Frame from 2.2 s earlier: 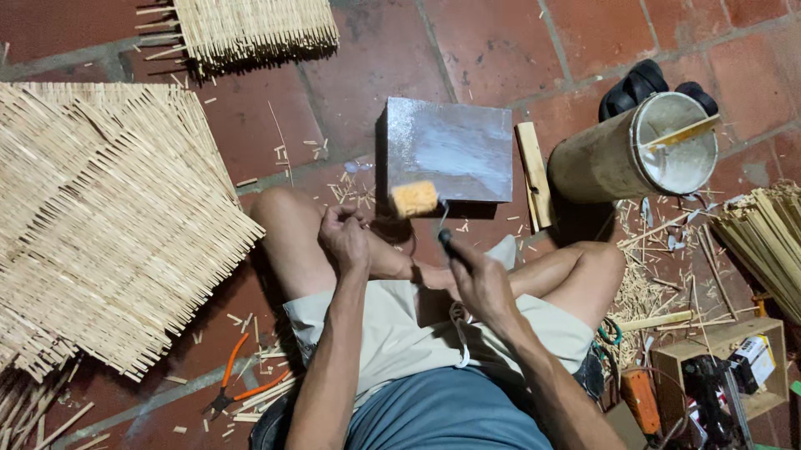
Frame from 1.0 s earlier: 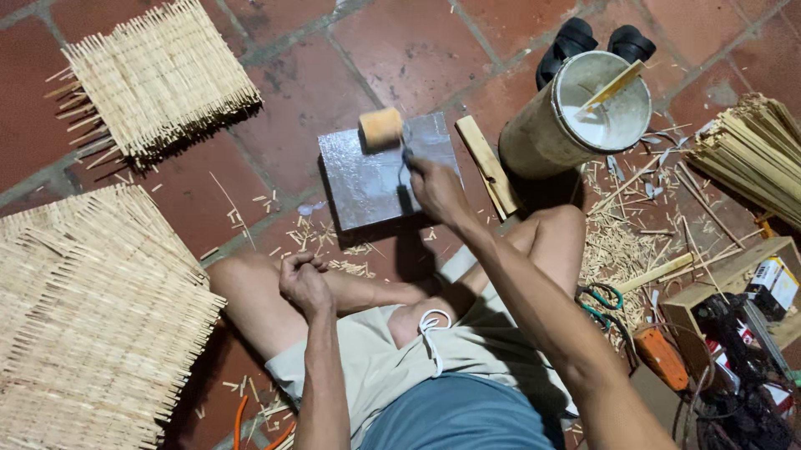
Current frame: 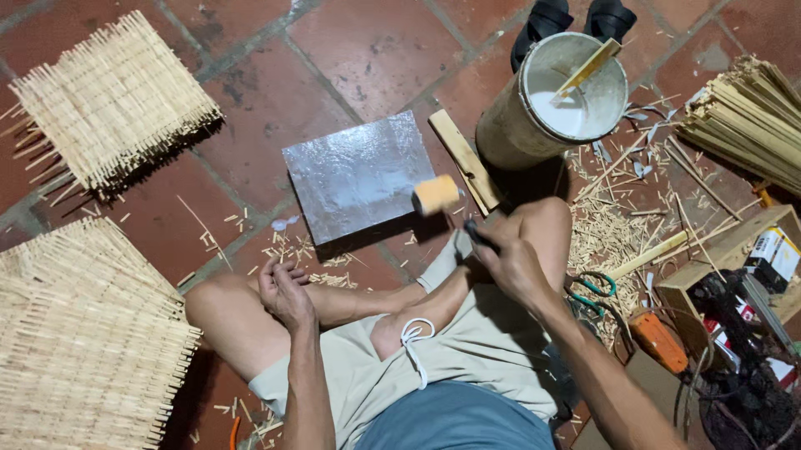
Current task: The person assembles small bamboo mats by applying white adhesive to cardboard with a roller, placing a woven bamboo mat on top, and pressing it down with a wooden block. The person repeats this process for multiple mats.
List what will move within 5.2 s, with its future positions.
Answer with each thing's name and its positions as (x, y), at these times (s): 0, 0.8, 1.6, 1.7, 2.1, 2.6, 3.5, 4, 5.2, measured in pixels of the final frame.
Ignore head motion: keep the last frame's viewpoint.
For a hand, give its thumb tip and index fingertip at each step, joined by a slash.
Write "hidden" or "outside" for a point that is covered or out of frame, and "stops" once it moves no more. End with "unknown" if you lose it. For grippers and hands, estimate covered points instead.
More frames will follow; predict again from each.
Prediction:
small orange paint roller with black handle: (437, 195) (395, 195) (276, 172) (277, 162) (433, 150) (293, 149) (361, 180) (403, 185) (518, 109)
left hand: (278, 267)/(278, 257) (273, 261)/(287, 254) (277, 259)/(290, 251) (277, 259)/(289, 252) (283, 256)/(297, 251) (283, 257)/(295, 251) (282, 254)/(296, 250) (274, 254)/(288, 248) (261, 266)/(274, 259)
right hand: (479, 247)/(477, 227) (454, 168)/(445, 160) (347, 144)/(337, 135) (349, 138)/(338, 129) (494, 116)/(482, 105) (364, 108)/(352, 102) (430, 151)/(417, 138) (469, 155)/(456, 145) (610, 190)/(613, 160)

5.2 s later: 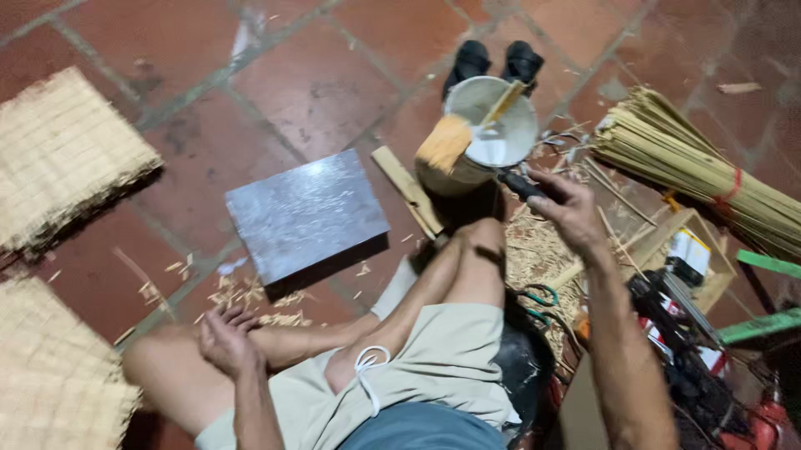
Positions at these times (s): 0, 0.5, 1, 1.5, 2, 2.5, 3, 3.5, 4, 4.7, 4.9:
small orange paint roller with black handle: (446, 143) hidden hidden hidden hidden (492, 142) stops
woven bamboo mat: (53, 406) (53, 406) (53, 406) (10, 439) outside outside (277, 264) (303, 219) stops
left hand: (210, 310)/(224, 302) (164, 374)/(168, 377) outside outside outside outside (203, 325)/(199, 315) (232, 284)/(221, 276) (229, 277)/(218, 270) stops

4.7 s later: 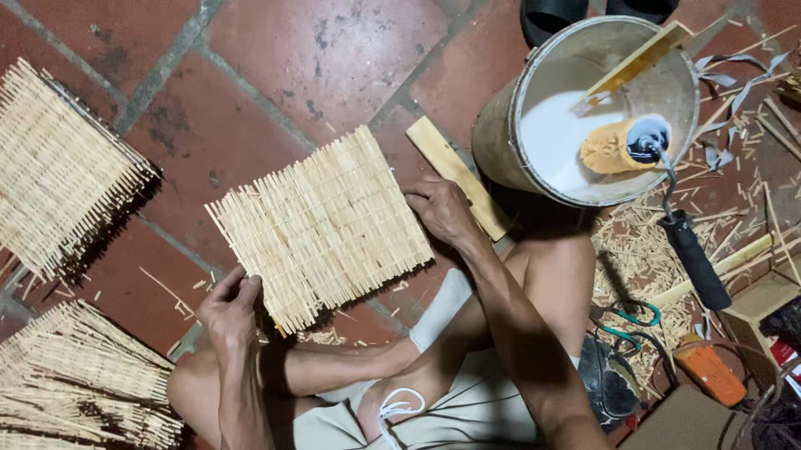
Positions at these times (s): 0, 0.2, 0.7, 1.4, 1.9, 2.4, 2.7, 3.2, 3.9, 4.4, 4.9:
woven bamboo mat: (323, 230) (322, 229) (320, 230) (324, 226) (333, 215) (348, 197) (359, 183) (359, 173) (357, 173) (352, 184) (355, 186)
left hand: (255, 278)/(245, 265) (254, 279)/(243, 267) (249, 283)/(237, 273) (258, 279)/(247, 268) (265, 263)/(261, 250) (278, 245)/(273, 236) (286, 232)/(278, 223) (290, 224)/(283, 218) (291, 225)/(287, 219) (283, 239)/(280, 230) (288, 241)/(283, 231)
right hand: (408, 200)/(402, 191) (409, 202)/(399, 192) (416, 210)/(397, 195) (402, 201)/(401, 190) (409, 189)/(408, 176) (426, 169)/(427, 157) (442, 154)/(444, 142) (447, 151)/(450, 135) (447, 152)/(448, 137) (435, 160)/(437, 146) (437, 163)/(439, 148)

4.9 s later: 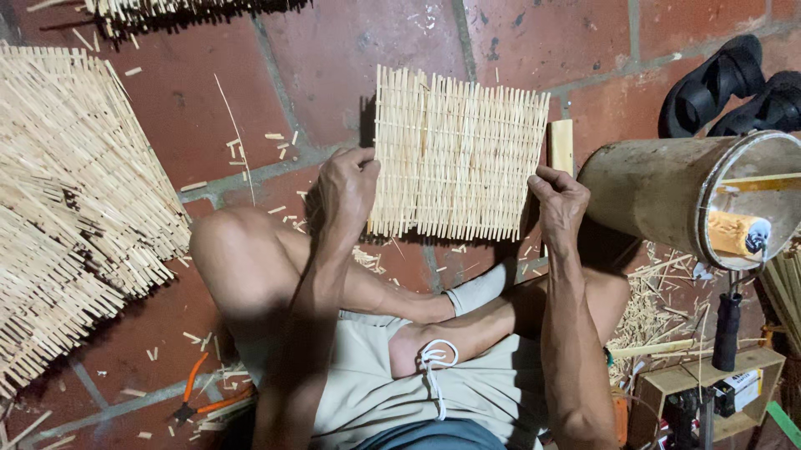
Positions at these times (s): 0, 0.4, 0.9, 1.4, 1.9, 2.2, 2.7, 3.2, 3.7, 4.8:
woven bamboo mat: (456, 155) (456, 157) (456, 159) (456, 164) (456, 168) (455, 169) (453, 168) (461, 171) (451, 167) (448, 180)
thin bamboo stick: (550, 242) (550, 242) (550, 242) (550, 242) (550, 242) (550, 242) (550, 242) (550, 242) (550, 242) (515, 210)
left hand: (373, 167)/(371, 154) (373, 165)/(372, 156) (373, 164)/(370, 155) (368, 163)/(365, 154) (362, 170)/(389, 146) (435, 170)/(415, 131) (446, 179)/(444, 142) (438, 195)/(437, 148) (435, 188)/(433, 149) (456, 199)/(457, 153)
right hand: (533, 179)/(537, 168) (532, 177)/(536, 167) (533, 179)/(536, 169) (528, 181)/(529, 172) (515, 183)/(517, 175) (509, 180)/(511, 174) (511, 181)/(517, 173) (445, 158)/(447, 131) (453, 173)/(476, 139) (507, 240)/(509, 237)

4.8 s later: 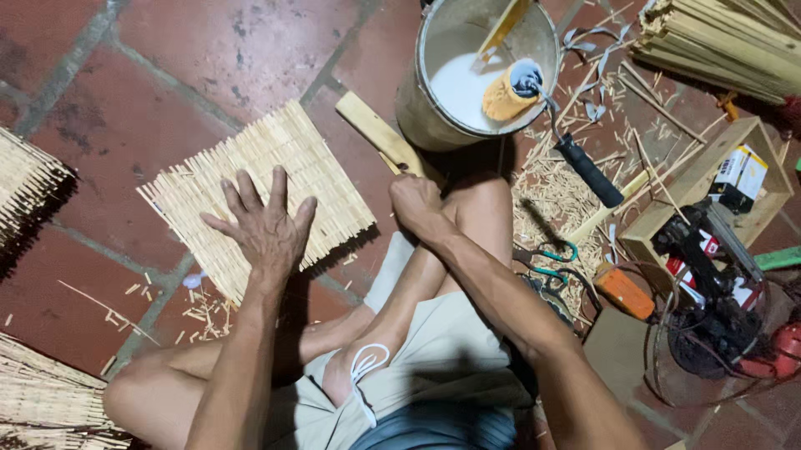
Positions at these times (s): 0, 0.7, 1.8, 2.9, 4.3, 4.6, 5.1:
woven bamboo mat: (259, 204) (260, 194) (256, 188) stops
flat wooden block: (388, 140) (388, 140) (388, 140) (266, 192) stops
thin bamboo stick: (393, 169) (371, 141) (407, 180) (424, 240) (333, 64) (265, 40) (276, 51)
left hand: (314, 204)/(280, 170) (326, 194)/(287, 157) (388, 177)/(389, 157) (293, 191)/(284, 175) (325, 173)/(302, 158) (331, 180)/(303, 146) (334, 180)/(306, 146)
right hand: (403, 198)/(405, 195) (384, 161)/(393, 160) (415, 205)/(416, 190) (433, 245)/(435, 231) (342, 74)/(345, 71) (277, 46)/(282, 54) (280, 60)/(284, 62)

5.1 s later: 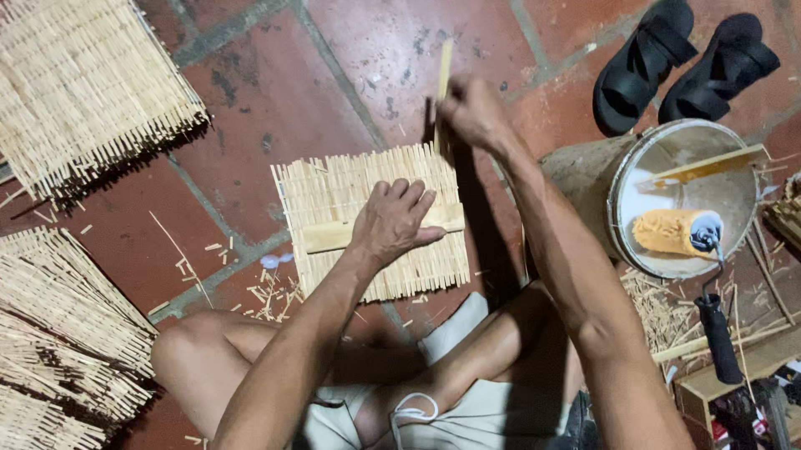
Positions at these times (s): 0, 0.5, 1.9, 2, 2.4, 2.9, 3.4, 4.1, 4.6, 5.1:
thin bamboo stick: (443, 98) (419, 93) (361, 103) (361, 104) (365, 104) (341, 111) (336, 105) (310, 112) (314, 113) (345, 93)
left hand: (440, 237)/(429, 195) (442, 233)/(427, 194) (440, 231)/(418, 211) (441, 231)/(418, 212) (440, 228)/(418, 212) (432, 231)/(412, 225) (428, 232)/(410, 229) (416, 224)/(405, 226) (410, 224)/(401, 223) (415, 221)/(407, 229)
right hand: (438, 102)/(437, 103) (416, 105)/(416, 107) (363, 109)/(366, 114) (364, 108)/(368, 114) (361, 112)/(370, 120) (340, 117)/(338, 114) (337, 114)/(337, 113) (310, 120)/(311, 128) (317, 118)/(314, 118) (342, 101)/(343, 104)

